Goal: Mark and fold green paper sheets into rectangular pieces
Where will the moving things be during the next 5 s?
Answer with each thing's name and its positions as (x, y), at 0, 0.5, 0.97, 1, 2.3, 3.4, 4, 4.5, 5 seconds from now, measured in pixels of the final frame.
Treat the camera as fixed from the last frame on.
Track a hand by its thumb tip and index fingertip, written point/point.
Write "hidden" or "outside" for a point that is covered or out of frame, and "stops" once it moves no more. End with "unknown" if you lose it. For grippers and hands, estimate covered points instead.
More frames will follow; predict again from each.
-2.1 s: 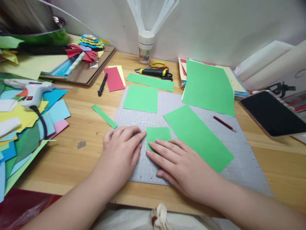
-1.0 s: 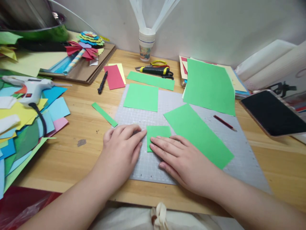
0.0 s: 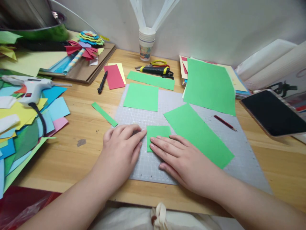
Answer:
small green paper rectangle: (159, 135) (159, 135) (159, 136) (159, 137) (160, 138) (169, 167) (168, 179) (167, 178) (157, 162)
left hand: (140, 140)/(148, 134) (140, 142)/(149, 137) (142, 144)/(149, 143) (142, 144)/(149, 143) (140, 143)/(148, 142) (163, 156)/(160, 164) (163, 162)/(161, 173) (163, 163)/(162, 175) (144, 147)/(144, 159)
right hand: (160, 163)/(149, 147) (160, 162)/(149, 147) (160, 164)/(150, 159) (161, 165)/(150, 160) (186, 162)/(175, 154) (177, 158)/(173, 163) (171, 166)/(174, 169) (173, 166)/(177, 171) (184, 146)/(185, 149)

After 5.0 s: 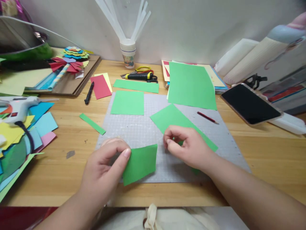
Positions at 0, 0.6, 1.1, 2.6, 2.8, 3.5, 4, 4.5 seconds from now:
small green paper rectangle: (141, 164) (152, 180) (159, 175) (143, 166) (144, 165) (145, 169) (149, 175) (148, 182)
left hand: (127, 151)/(128, 163) (143, 164)/(143, 172) (136, 162)/(135, 169) (142, 154)/(145, 154) (141, 150)/(142, 149) (139, 157)/(136, 145) (143, 163)/(143, 162) (142, 169)/(141, 176)
right hand: (166, 146)/(168, 148) (154, 169)/(162, 173) (158, 156)/(165, 163) (150, 157)/(147, 151) (148, 155)/(145, 151) (163, 155)/(149, 154) (150, 165)/(152, 172) (152, 172)/(154, 177)

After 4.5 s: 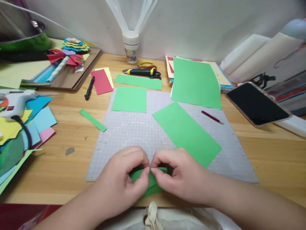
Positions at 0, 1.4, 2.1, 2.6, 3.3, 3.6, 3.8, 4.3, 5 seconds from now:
small green paper rectangle: (151, 182) (149, 168) (155, 160) (149, 149) (150, 150) (150, 150) (151, 151) (153, 145) (154, 145)
left hand: (145, 169)/(144, 176) (141, 159)/(136, 170) (154, 168)/(154, 153) (131, 151)/(124, 157) (132, 150)/(138, 136) stops
right hand: (155, 172)/(157, 177) (172, 153)/(173, 160) (158, 164)/(163, 170) (163, 139)/(172, 146) (162, 134)/(167, 143) (162, 135)/(167, 144) (162, 136)/(167, 145) (160, 129)/(169, 140) (162, 142)/(174, 152)

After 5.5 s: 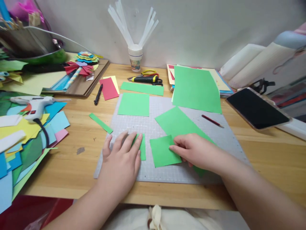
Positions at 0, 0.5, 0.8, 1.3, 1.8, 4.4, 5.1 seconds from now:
small green paper rectangle: (164, 151) (157, 112) (144, 103) stops
narrow green paper offcut: (142, 148) (138, 147) (138, 152) (94, 125) stops
long green paper sheet: hidden (191, 147) (191, 147) (191, 147) (191, 147) (148, 136) (147, 135)
left hand: (137, 150)/(142, 137) (138, 147)/(135, 136) (139, 147)/(138, 144) (98, 122)/(91, 110) (104, 122)/(102, 121) (139, 153)/(137, 151) (137, 162)/(139, 146)
right hand: (171, 146)/(182, 154) (165, 113)/(169, 115) (150, 104)/(151, 105) (184, 116)/(182, 115) (194, 123)/(198, 121) (170, 173)/(152, 163) (150, 169)/(140, 147)

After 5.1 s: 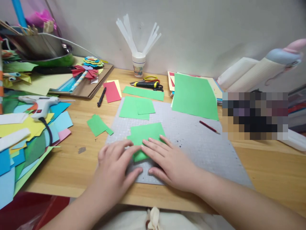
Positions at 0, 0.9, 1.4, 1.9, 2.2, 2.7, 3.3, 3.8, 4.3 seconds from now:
long green paper sheet: (146, 137) (149, 134) (155, 148) (151, 147) (150, 147) (150, 149) stops
left hand: (136, 164)/(138, 147) (160, 154)/(159, 145) (138, 145)/(135, 134) (152, 165)/(159, 159) (147, 166)/(158, 162) (149, 167)/(159, 163) (164, 190)/(165, 167) (162, 191)/(167, 173) (160, 191)/(168, 173)
right hand: (148, 170)/(140, 149) (166, 149)/(163, 148) (165, 148)/(167, 151) (167, 136)/(164, 127) (176, 136)/(164, 130) (179, 142)/(162, 131) (179, 142)/(162, 133) stops

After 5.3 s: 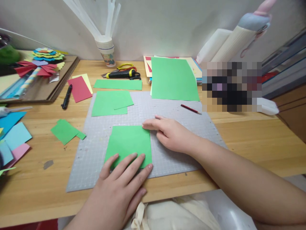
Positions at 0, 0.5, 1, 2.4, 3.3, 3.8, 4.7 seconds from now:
left hand: (143, 186)/(152, 169) (144, 185)/(153, 168) (144, 184)/(152, 168) (133, 157)/(150, 144) (145, 183)/(150, 170) (104, 187)/(110, 176) (108, 183)/(117, 179)
right hand: (160, 132)/(141, 127) (159, 132)/(141, 128) (159, 132)/(146, 138) (160, 130)/(146, 136) (158, 134)/(147, 139) (159, 134)/(147, 141) (128, 189)/(120, 179)

